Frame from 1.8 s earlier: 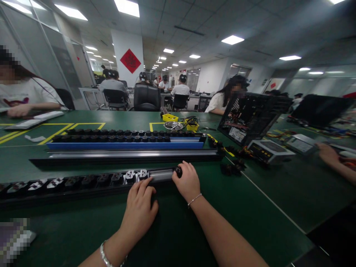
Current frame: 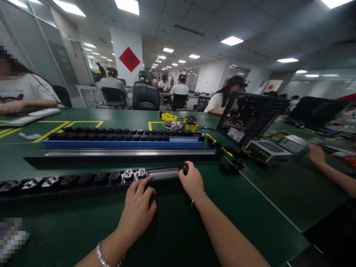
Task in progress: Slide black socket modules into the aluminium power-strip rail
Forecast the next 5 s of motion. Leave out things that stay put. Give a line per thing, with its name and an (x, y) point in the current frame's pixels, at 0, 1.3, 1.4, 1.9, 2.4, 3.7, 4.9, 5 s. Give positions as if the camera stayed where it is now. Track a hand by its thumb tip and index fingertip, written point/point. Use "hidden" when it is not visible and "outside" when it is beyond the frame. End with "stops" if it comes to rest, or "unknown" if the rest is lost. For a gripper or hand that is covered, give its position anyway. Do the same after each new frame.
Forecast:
black socket module: (186, 169) (192, 167) (192, 167) (214, 165) (226, 166) hidden hidden hidden
black socket module: (141, 173) (141, 173) (141, 173) (141, 173) (141, 173) (141, 175) (148, 173) (148, 172)
left hand: (151, 198)/(155, 195) (151, 198)/(155, 197) (152, 198)/(155, 196) (155, 200)/(156, 197) (155, 201)/(158, 186) (136, 188)/(138, 175) (141, 190)/(144, 178) (141, 190)/(145, 179)
right hand: (183, 170)/(185, 163) (191, 169)/(191, 163) (191, 169)/(191, 163) (213, 168)/(212, 160) (225, 168)/(225, 162) (138, 176)/(141, 170) (146, 175)/(148, 171) (146, 175)/(149, 171)

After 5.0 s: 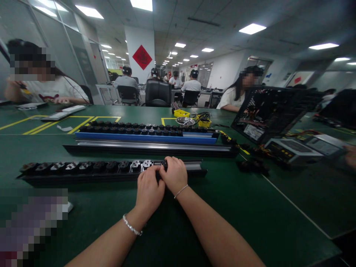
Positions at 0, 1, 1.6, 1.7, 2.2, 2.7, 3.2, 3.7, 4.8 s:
black socket module: (165, 164) (170, 164) (172, 163) (172, 162) (173, 162) (174, 163) (181, 163) (182, 162) (186, 163)
left hand: (159, 179)/(162, 169) (161, 180)/(163, 170) (163, 184)/(167, 178) (163, 184)/(167, 177) (163, 183)/(167, 177) (162, 183)/(168, 177) (163, 183)/(168, 177) (163, 183)/(168, 177) (168, 185)/(171, 176)
right hand: (163, 166)/(165, 163) (168, 165)/(169, 163) (170, 162)/(172, 162) (170, 162)/(172, 161) (171, 162)/(172, 161) (173, 163)/(174, 161) (178, 163)/(180, 160) (179, 163)/(180, 162) (184, 163)/(184, 163)

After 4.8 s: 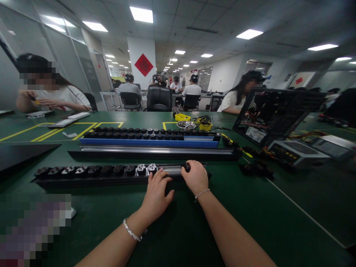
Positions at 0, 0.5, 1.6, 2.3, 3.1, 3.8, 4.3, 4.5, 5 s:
black socket module: (187, 167) (188, 166) (195, 167) (199, 167) (201, 166) (204, 165) (206, 164) (206, 165) (209, 167)
black socket module: (152, 168) (152, 168) (154, 168) (154, 167) (157, 168) (160, 168) (160, 167) (160, 168) hidden
left hand: (170, 190)/(172, 181) (169, 190)/(173, 181) (163, 183)/(160, 168) (162, 185)/(159, 169) (162, 185)/(162, 169) stops
right hand: (185, 167)/(185, 167) (186, 167)/(186, 167) (191, 168)/(193, 164) (195, 168)/(197, 162) (198, 168)/(200, 161) (201, 167)/(202, 159) (203, 167)/(204, 158) (203, 167)/(205, 159) (204, 168)/(208, 161)

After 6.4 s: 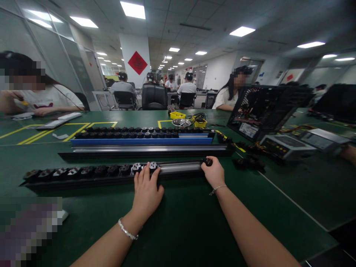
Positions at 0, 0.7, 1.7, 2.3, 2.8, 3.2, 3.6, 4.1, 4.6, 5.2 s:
black socket module: (208, 162) (229, 162) hidden hidden hidden hidden hidden hidden hidden hidden
black socket module: (153, 165) (153, 165) (153, 165) (157, 165) (159, 166) (160, 166) (161, 166) (163, 166) stops
right hand: (204, 163)/(206, 158) (225, 163)/(227, 159) (193, 165)/(192, 157) (190, 166)/(190, 159) (190, 166)/(190, 159) (190, 166)/(190, 159) (190, 167)/(189, 159) (182, 172)/(177, 164) (176, 178)/(168, 171) (177, 178)/(169, 171)

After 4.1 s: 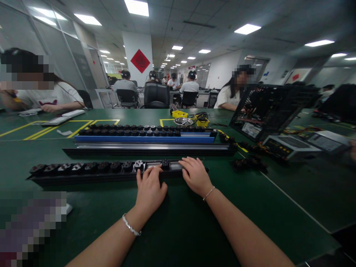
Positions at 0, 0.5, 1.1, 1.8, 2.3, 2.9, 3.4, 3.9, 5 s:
black socket module: (165, 164) (165, 163) (167, 164) (168, 163) (170, 163) (172, 164) (173, 164) (174, 164) (180, 163)
right hand: (184, 170)/(178, 162) (177, 176)/(169, 168) (178, 176)/(170, 169) (179, 176)/(172, 168) (174, 171)/(174, 162) (168, 164)/(170, 160) (170, 164)/(171, 160) (171, 164)/(172, 160) (178, 163)/(179, 164)

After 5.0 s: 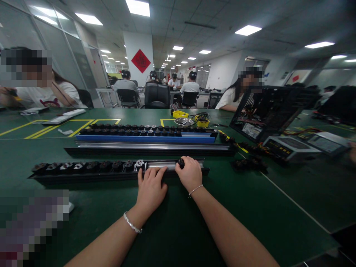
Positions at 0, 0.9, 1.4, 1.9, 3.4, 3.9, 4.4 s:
black socket module: (181, 163) (186, 162) (189, 162) (189, 162) (196, 160) (198, 160) (199, 161)
right hand: (179, 163)/(179, 164) (184, 163)/(185, 164) (187, 163)/(187, 164) (186, 162)/(187, 159) (193, 163)/(198, 155) (193, 162)/(200, 157) (194, 162)/(201, 156)

